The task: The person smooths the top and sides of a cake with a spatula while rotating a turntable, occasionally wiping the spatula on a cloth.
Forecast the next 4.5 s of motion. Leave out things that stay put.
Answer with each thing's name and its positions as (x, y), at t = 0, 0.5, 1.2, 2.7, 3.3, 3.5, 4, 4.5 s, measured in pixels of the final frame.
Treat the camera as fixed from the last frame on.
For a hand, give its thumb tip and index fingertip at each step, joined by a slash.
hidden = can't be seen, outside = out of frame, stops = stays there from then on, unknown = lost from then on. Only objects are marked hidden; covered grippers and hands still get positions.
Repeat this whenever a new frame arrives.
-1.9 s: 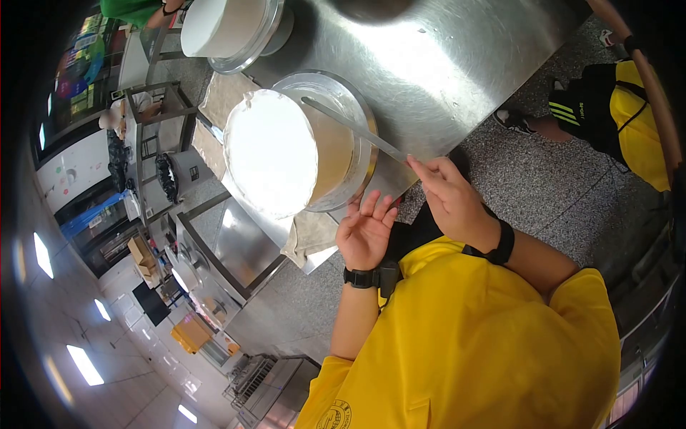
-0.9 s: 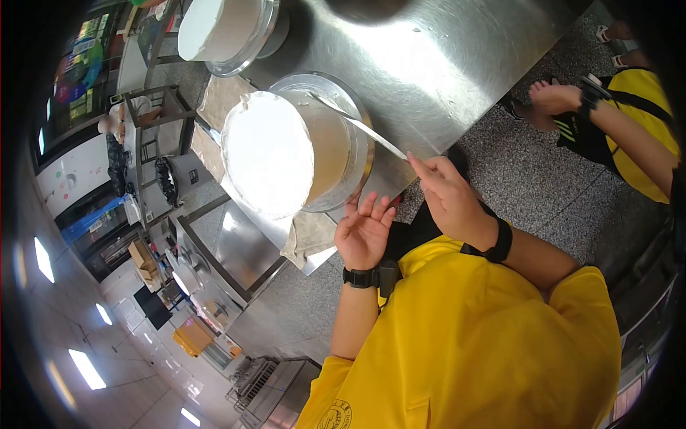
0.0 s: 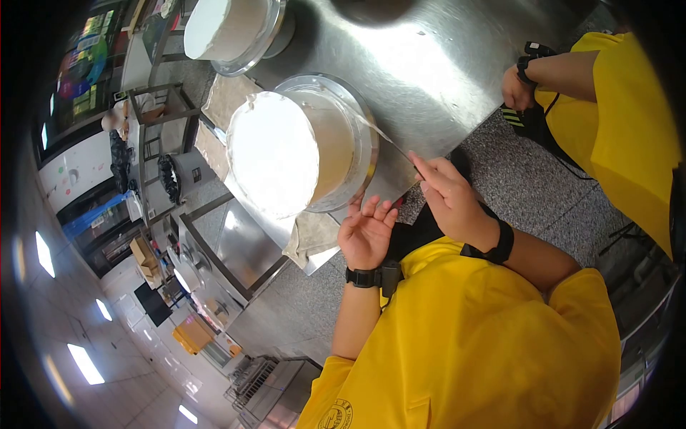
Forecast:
metal icing spatula with black handle: (388, 139) (395, 138) (403, 122) (334, 60) (342, 89) (345, 94) (350, 113) (336, 162)
metal cake turntable: (361, 153) (362, 164) (367, 152) (337, 196) stops
left hand: (354, 215)/(360, 190) (321, 224)/(326, 213) (303, 224)/(307, 209) (299, 244)/(301, 217) (284, 239)/(285, 211) (283, 239)/(284, 212) (292, 242)/(293, 214) (331, 228)/(329, 203)
right hand: (428, 184)/(413, 155) (440, 184)/(427, 158) (454, 176)/(439, 148) (390, 83)/(367, 59) (411, 112)/(377, 92) (416, 119)/(383, 97) (416, 138)/(387, 115) (409, 187)/(377, 164)

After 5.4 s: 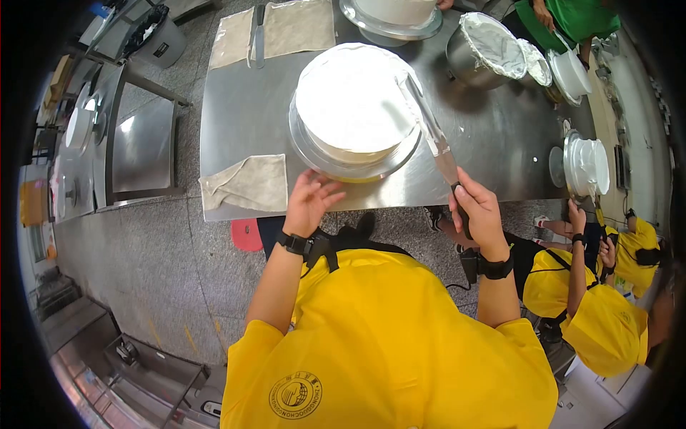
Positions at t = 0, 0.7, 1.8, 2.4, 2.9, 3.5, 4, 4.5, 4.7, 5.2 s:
metal icing spatula with black handle: (438, 142) (421, 157) (416, 165) (414, 170) (411, 171) (409, 172) (407, 173) (405, 174) (402, 178) (424, 170)
left hand: (318, 184)/(323, 165) (312, 184)/(319, 169) (336, 193)/(340, 177) (308, 187)/(309, 165) (330, 199)/(329, 173) (318, 197)/(318, 171) (310, 189)/(307, 162) (327, 195)/(327, 170) (334, 198)/(334, 172) (324, 187)/(324, 166)
right hand: (458, 191)/(451, 168) (446, 202)/(437, 181) (443, 208)/(435, 186) (440, 214)/(433, 192) stops

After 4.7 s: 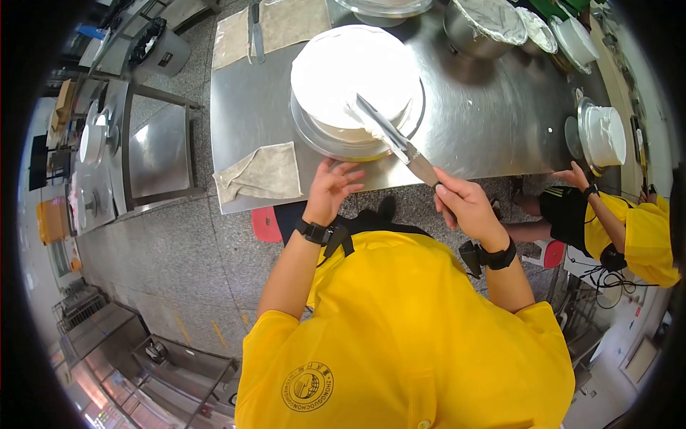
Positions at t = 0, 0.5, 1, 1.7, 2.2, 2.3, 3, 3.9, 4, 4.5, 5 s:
metal icing spatula with black handle: (405, 149) (427, 139) (447, 135) (423, 119) (419, 113) (418, 112) (425, 104) (419, 94) (420, 92) (419, 94) (435, 121)
metal cake turntable: (353, 150) (358, 148) (384, 141) (372, 144) (375, 145) (375, 144) (379, 142) (384, 141) (385, 140) (391, 137) (393, 137)
white frosted cake: (355, 83) (354, 80) (372, 81) (380, 82) (381, 82) (381, 82) (381, 82) (391, 80) (394, 80) (404, 79) (403, 77)
left hand: (341, 177)/(340, 152) (329, 166)/(329, 147) (352, 176)/(353, 162) (346, 167)/(347, 154) (350, 168)/(352, 154) (350, 169)/(352, 154) (351, 170)/(353, 153) (361, 171)/(364, 156) (364, 171)/(368, 156) (380, 168)/(383, 154) (381, 166)/(388, 152)
right hand: (440, 191)/(430, 170) (456, 186)/(446, 164) (455, 177)/(446, 158) (431, 167)/(428, 143) (430, 161)/(427, 137) (430, 160)/(427, 137) (434, 155)/(441, 127) (428, 150)/(434, 119) (425, 150)/(434, 118) (421, 152)/(434, 118) (455, 178)/(455, 146)

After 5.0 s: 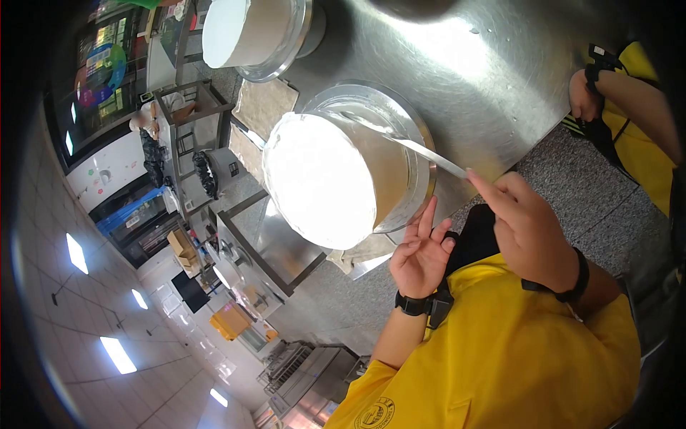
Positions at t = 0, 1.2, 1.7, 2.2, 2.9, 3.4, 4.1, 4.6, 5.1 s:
metal icing spatula with black handle: (431, 156) (487, 159) (509, 150) (400, 176) (465, 123) outside outside outside outside
metal cake turntable: (418, 177) (414, 156) (423, 148) (431, 150) stops
left hand: (414, 242)/(424, 201) (340, 249)/(349, 224) (372, 250)/(378, 231) (361, 245)/(362, 226) (384, 272)/(388, 263) (389, 268)/(391, 260) (403, 243)/(405, 233) (409, 235)/(411, 225) (418, 219)/(417, 210)
right hand: (504, 215)/(477, 176) (531, 236)/(513, 190) (545, 236)/(534, 177) (502, 280)/(472, 216) (502, 217)/(505, 155) (491, 17)/outside (547, 53)/(514, 15) outside outside

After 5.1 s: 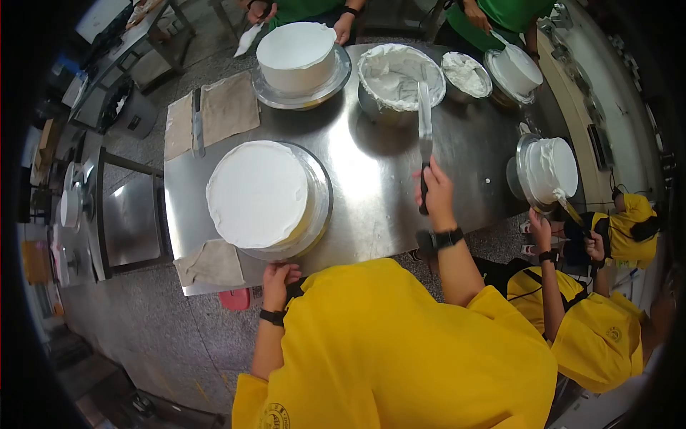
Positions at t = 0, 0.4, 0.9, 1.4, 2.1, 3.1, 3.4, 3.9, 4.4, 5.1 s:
metal icing spatula with black handle: (426, 142) (437, 119) (431, 211) (372, 250) (179, 109) (191, 182) (194, 194) (204, 206) (202, 208) (200, 215)
metal cake turntable: (311, 231) (311, 231) (311, 231) (311, 231) (305, 200) (325, 200) (324, 199) (319, 195) (316, 197) (312, 199)
white frosted cake: (262, 195) (262, 195) (262, 195) (262, 195) (258, 199) (278, 194) (272, 197) (265, 200) (258, 204) (248, 211)
left hand: (285, 265)/(286, 260) (287, 265)/(288, 260) (267, 281)/(270, 275) (239, 273)/(248, 265) (240, 250)/(248, 249) (263, 265)/(269, 261) (257, 264)/(263, 261) (250, 264)/(254, 257) (241, 261)/(243, 250) (224, 259)/(226, 240)
right hand: (427, 170)/(429, 153) (435, 158)/(440, 138) (424, 247)/(431, 225) (370, 320)/(377, 285) (153, 108)/(157, 103) (156, 183)/(170, 187) (162, 194)/(171, 194) (171, 202)/(181, 203) (171, 206)/(181, 207) (169, 215)/(179, 213)

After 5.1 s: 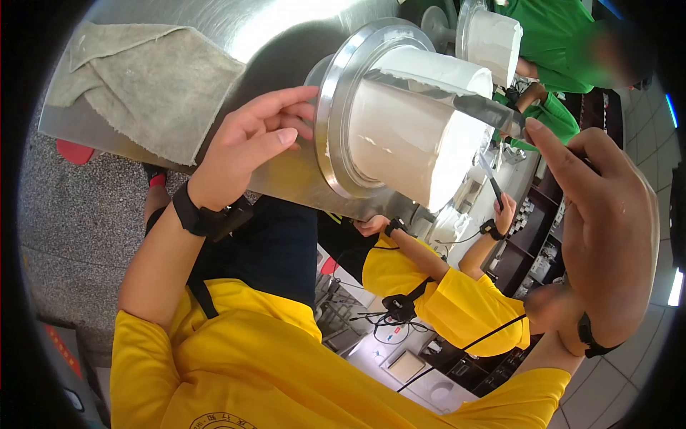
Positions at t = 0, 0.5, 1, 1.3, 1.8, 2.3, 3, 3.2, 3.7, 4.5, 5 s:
metal icing spatula with black handle: (477, 107) (476, 115) (476, 116) (476, 115) (473, 121) (475, 117) (473, 124) (472, 124) (469, 129) (460, 136) (455, 137)
metal cake turntable: (338, 108) (338, 108) (343, 95) (343, 94) (341, 100) (341, 102) (342, 101) (342, 101) (341, 101) stops
left hand: (290, 133)/(315, 95) (275, 94)/(312, 61) (287, 41)/(329, 11) (297, 2)/outside outside (356, 32)/(368, 43) (316, 139)/(324, 121) (316, 132)/(323, 116) (317, 106)/(323, 93) (342, 43)/(346, 42) (320, 81)/(331, 92)
right hand: (578, 177)/(546, 136) (575, 191)/(543, 142) (571, 198)/(547, 149) (571, 199)/(547, 150) (572, 205)/(544, 154) (571, 200)/(546, 151) (568, 207)/(541, 154) (568, 208)/(540, 154) (564, 213)/(536, 160) (554, 225)/(525, 169) (554, 226)/(522, 173)

